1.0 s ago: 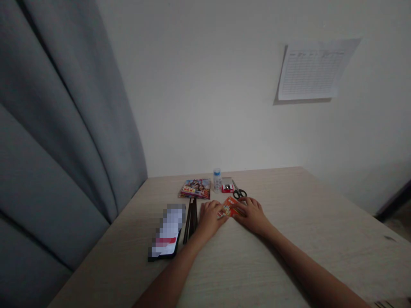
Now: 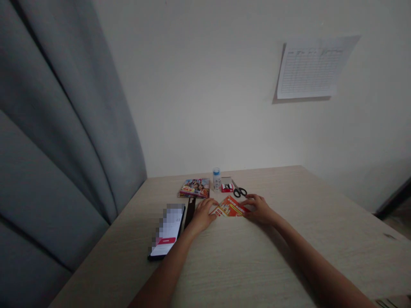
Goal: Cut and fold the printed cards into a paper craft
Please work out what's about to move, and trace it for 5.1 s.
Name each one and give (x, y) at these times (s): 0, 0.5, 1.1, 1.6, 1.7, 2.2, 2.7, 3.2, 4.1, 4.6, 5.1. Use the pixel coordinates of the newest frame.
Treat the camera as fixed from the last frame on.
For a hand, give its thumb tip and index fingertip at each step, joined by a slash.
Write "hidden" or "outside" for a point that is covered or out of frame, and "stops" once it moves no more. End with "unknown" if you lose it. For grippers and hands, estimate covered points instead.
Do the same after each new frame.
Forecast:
left hand: (213, 216)/(218, 206) (209, 218)/(219, 208) (221, 214)/(220, 212) (230, 214)/(220, 207) (230, 215)/(219, 207) (222, 216)/(218, 209) (214, 218)/(216, 211) (210, 220)/(216, 211) (217, 214)/(218, 208) stops
right hand: (245, 214)/(239, 205) (255, 215)/(243, 207) (241, 212)/(242, 204) (236, 213)/(239, 204) (237, 213)/(239, 203) (245, 212)/(240, 204) (251, 213)/(243, 206) (256, 213)/(245, 207) (259, 213)/(246, 204) (255, 209)/(246, 205) (249, 210)/(246, 203)

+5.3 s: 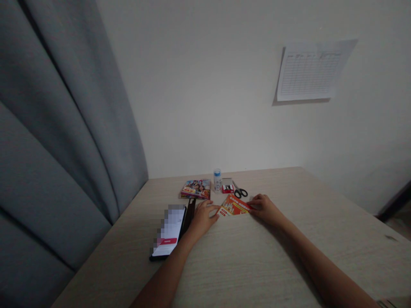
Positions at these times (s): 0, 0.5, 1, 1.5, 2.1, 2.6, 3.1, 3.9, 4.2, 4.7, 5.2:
square printed card, orange and blue sides: (233, 206) (233, 206) (233, 207) (233, 211) (232, 208) (232, 208) (233, 216) stops
left hand: (218, 215)/(221, 208) (217, 216)/(221, 209) (216, 216)/(221, 212) (220, 218)/(221, 213) (217, 215)/(222, 213) (219, 211)/(219, 210) (219, 223)/(221, 208) (225, 219)/(230, 207) (231, 223)/(230, 207) stops
right hand: (250, 210)/(246, 205) (250, 211)/(245, 205) (251, 210)/(246, 206) (251, 209)/(247, 206) (251, 210)/(247, 206) (249, 208)/(248, 208) (249, 214)/(247, 213) (238, 219)/(230, 206) (237, 220)/(230, 207) (238, 220)/(236, 204) (240, 215)/(237, 203)

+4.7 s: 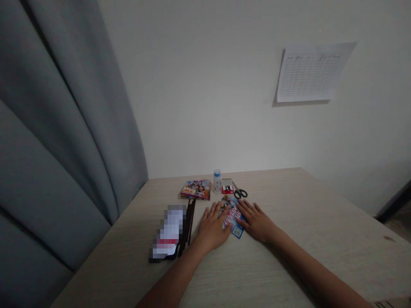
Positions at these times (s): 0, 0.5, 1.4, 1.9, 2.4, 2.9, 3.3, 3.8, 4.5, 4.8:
square printed card, orange and blue sides: (232, 216) (232, 216) (233, 214) (232, 214) (233, 214) (233, 214) (234, 215) (236, 208) (238, 198) (237, 199)
black-handled scissors: (239, 192) (239, 192) (249, 196) (251, 198) (252, 200) (250, 193) (250, 199) (250, 198) (256, 189) (254, 190)
left hand: (231, 225)/(229, 207) (231, 226)/(228, 208) (224, 216)/(223, 204) (216, 212)/(213, 212) (216, 211)/(214, 211) (213, 208)/(216, 208) (214, 207)/(217, 206) (214, 205)/(211, 200) (227, 215)/(228, 215) (227, 215)/(227, 217)
right hand: (237, 221)/(236, 205) (239, 216)/(237, 204) (254, 198)/(256, 203) (259, 202)/(257, 201) (257, 203)/(258, 205) (254, 201)/(254, 194) (251, 204)/(248, 199) (252, 204)/(248, 200) (255, 197)/(253, 194) (254, 198)/(253, 194)

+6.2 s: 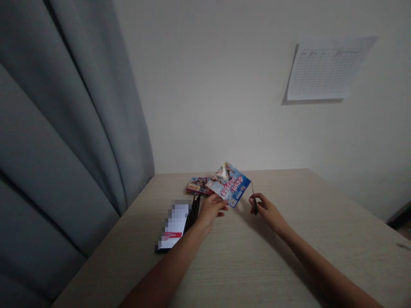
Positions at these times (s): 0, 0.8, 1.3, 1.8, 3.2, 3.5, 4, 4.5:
square printed card, orange and blue sides: (228, 184) (223, 180) stops
black-handled scissors: (254, 198) (240, 212) (239, 215) (238, 216) stops
right hand: (250, 200)/(250, 201) (239, 219)/(237, 218) (239, 225)/(237, 221) (238, 227)/(236, 223) stops

